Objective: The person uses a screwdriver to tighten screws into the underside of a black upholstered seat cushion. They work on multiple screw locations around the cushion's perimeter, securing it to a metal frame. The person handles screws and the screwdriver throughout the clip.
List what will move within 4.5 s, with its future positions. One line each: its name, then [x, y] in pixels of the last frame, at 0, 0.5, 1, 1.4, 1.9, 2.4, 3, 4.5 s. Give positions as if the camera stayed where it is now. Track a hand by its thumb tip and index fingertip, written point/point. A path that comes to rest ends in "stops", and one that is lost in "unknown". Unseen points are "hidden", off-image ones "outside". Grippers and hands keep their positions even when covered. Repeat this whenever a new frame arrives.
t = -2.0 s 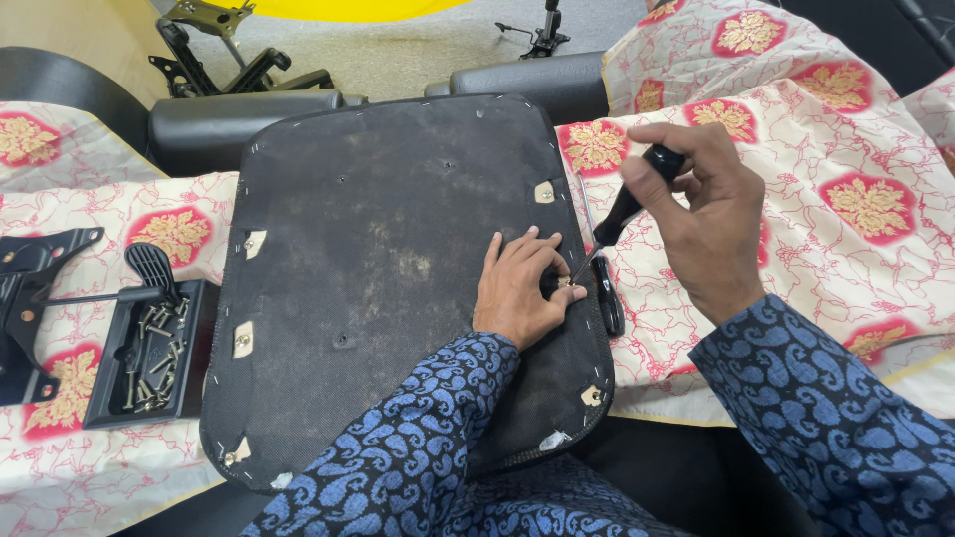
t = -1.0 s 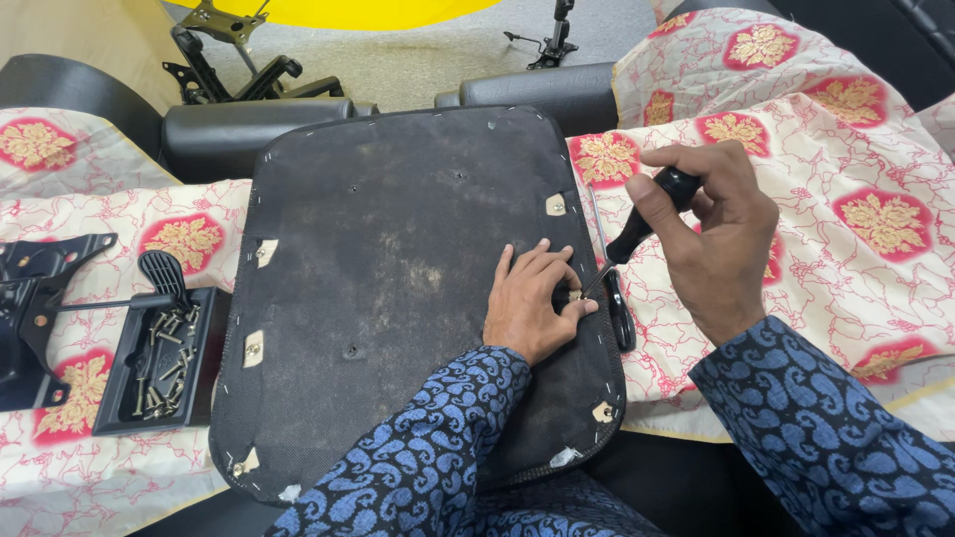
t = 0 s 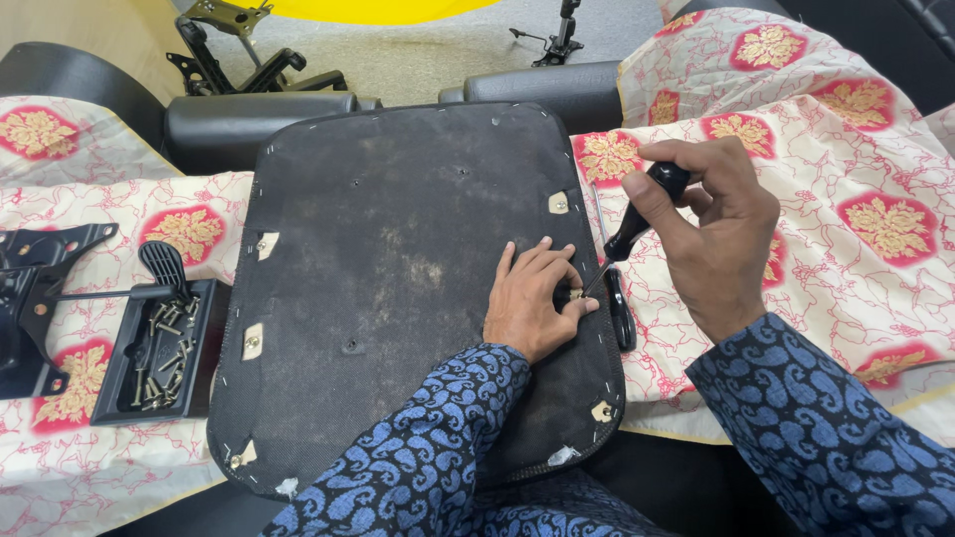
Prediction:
right hand: [635, 180]/[647, 154] [624, 201]/[649, 164] [636, 195]/[653, 158] [649, 190]/[656, 141] [627, 181]/[630, 138] [634, 188]/[640, 138] [628, 187]/[648, 155] [631, 192]/[646, 158]

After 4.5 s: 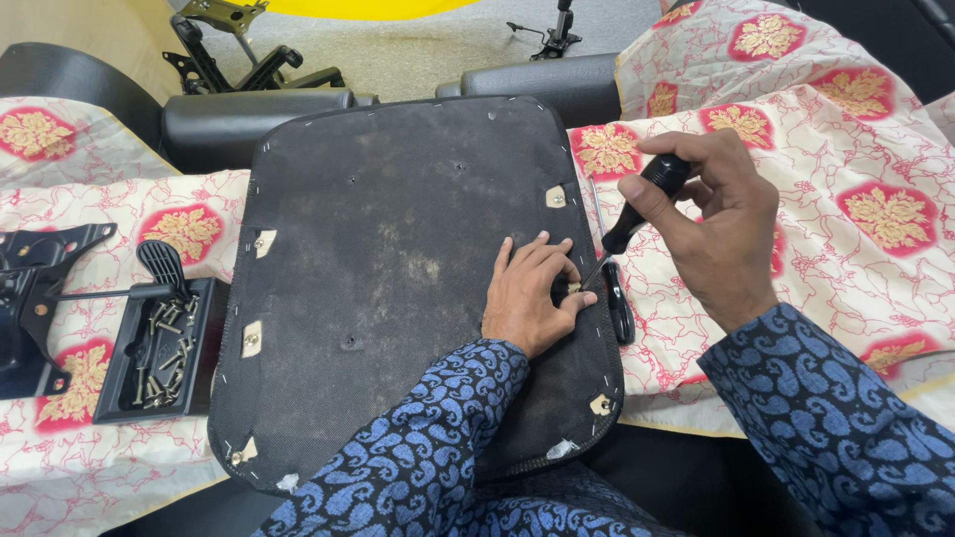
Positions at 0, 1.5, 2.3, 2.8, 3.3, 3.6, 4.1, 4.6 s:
right hand: [630, 183]/[645, 148] [658, 166]/[645, 132] [654, 174]/[650, 127] [676, 181]/[660, 131] [668, 178]/[653, 133] [640, 175]/[653, 142] [639, 176]/[643, 140] [636, 175]/[634, 131]

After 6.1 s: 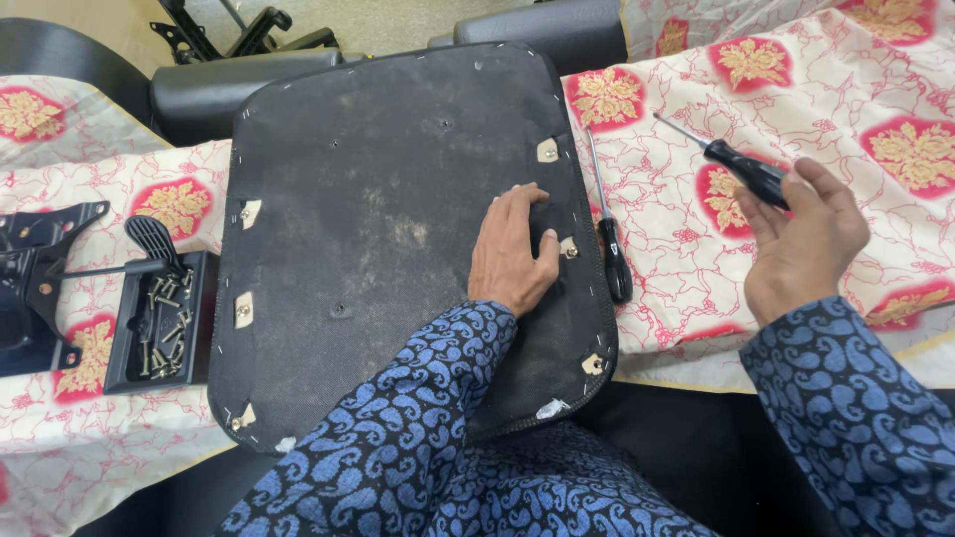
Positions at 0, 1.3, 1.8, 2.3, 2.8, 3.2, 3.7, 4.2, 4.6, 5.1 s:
black-handled screwdriver: [727, 155] hidden hidden hidden hidden [661, 203] [661, 203] [661, 203] [662, 208] [685, 236]
small metal screw: hidden hidden hidden hidden [269, 197] [568, 260] [577, 360] [570, 365] stops
left hand: [548, 235]/[538, 194] [213, 298]/[214, 294] [112, 319]/[107, 315] [114, 323]/[108, 315] [181, 235]/[169, 216] [489, 298]/[485, 277] [553, 378]/[566, 348] [578, 373]/[570, 359] [588, 379]/[564, 368] [568, 368]/[559, 370]
right hand: [797, 181]/[800, 167] [300, 221]/[292, 210] [146, 285]/[140, 270] [163, 298]/[144, 284] [266, 193]/[265, 177] [576, 260]/[578, 239] [595, 364]/[586, 341] [590, 364]/[585, 348] [656, 252]/[688, 224] [721, 230]/[724, 235]

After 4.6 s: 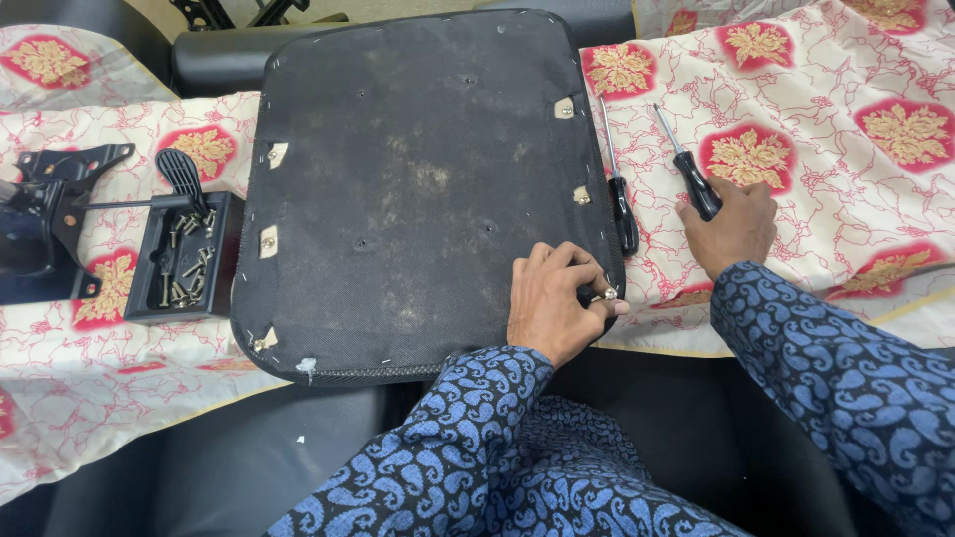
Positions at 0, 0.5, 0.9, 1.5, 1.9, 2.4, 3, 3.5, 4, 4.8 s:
black-handled screwdriver: [688, 167] [717, 179] [747, 160] [734, 164] [713, 190] [687, 206] [679, 206] [669, 207] [676, 219] [653, 220]
small metal screw: [607, 295] [603, 297] [608, 280] [625, 283] [611, 281] stops
left hand: [624, 307]/[600, 298] [604, 298]/[596, 301] [617, 292]/[600, 286] [645, 297]/[613, 290] [629, 298]/[599, 288] [625, 303]/[598, 292] [616, 300]/[592, 290] stops
right hand: [682, 209]/[713, 182] [755, 166]/[757, 174] [829, 91]/[774, 137] [767, 159]/[845, 92] [734, 194]/[869, 130] [699, 205]/[818, 133] [696, 205]/[787, 159] [687, 203]/[769, 154] [693, 215]/[770, 177] [692, 212]/[687, 142]

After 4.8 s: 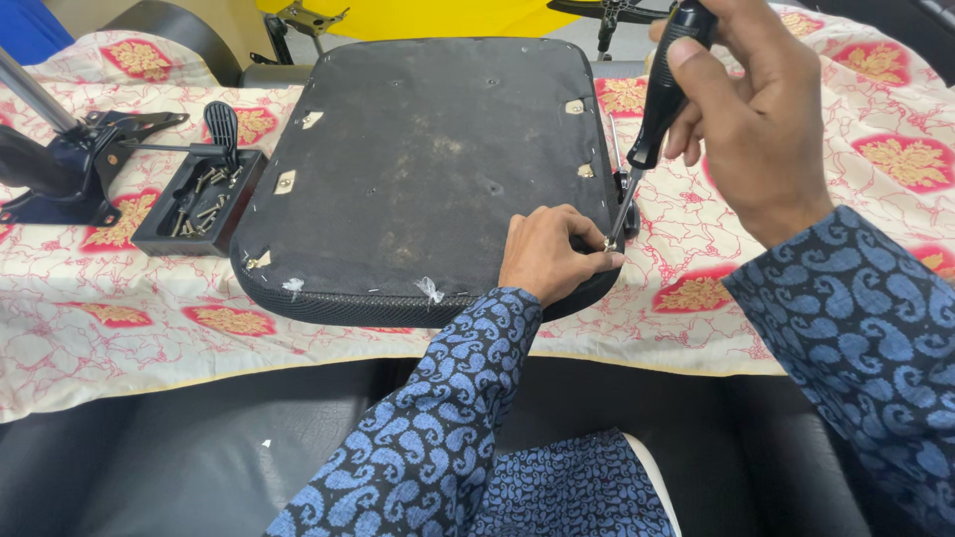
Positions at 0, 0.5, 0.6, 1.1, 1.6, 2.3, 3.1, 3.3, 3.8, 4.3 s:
black-handled screwdriver: [652, 127] [646, 127] [648, 125] [657, 125] [655, 126] [656, 134] [661, 131] [667, 132] [672, 128] [694, 137]
right hand: [685, 63]/[680, 4] [688, 52]/outside [691, 53]/outside [698, 46]/outside [695, 47]/outside [662, 48]/[687, 13] [713, 45]/[691, 28] [691, 49]/[702, 14] [724, 51]/[711, 41] [772, 47]/[753, 55]

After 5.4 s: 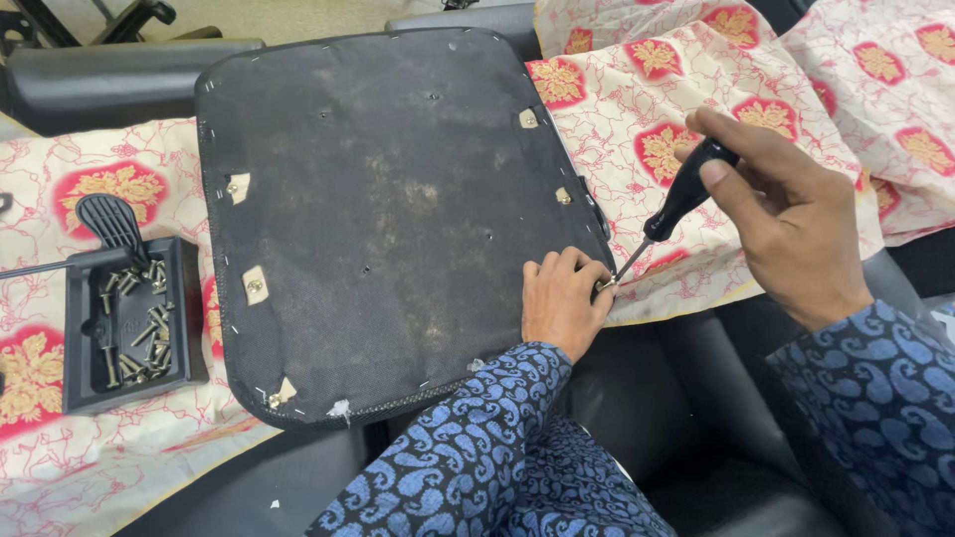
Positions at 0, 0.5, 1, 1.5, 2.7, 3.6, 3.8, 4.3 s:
black-handled screwdriver: [667, 215] [701, 245] [708, 261] [719, 271] [735, 292] [742, 291] [733, 290] [716, 290]
small metal screw: [609, 285] [628, 300] [631, 308] [634, 317] [672, 344] [671, 343] [665, 339] [660, 340]
left hand: [614, 290]/[606, 284] [631, 306]/[628, 300] [636, 314]/[631, 305] [640, 326]/[631, 317] [636, 367]/[626, 325] [628, 395]/[629, 326] [627, 395]/[630, 333] [623, 388]/[631, 333]
right hand: [711, 175]/[706, 126] [746, 224]/[755, 169] [764, 245]/[773, 190] [756, 250]/[768, 197] [754, 252]/[776, 221] [802, 264]/[812, 208] [763, 245]/[790, 219] [732, 243]/[757, 215]

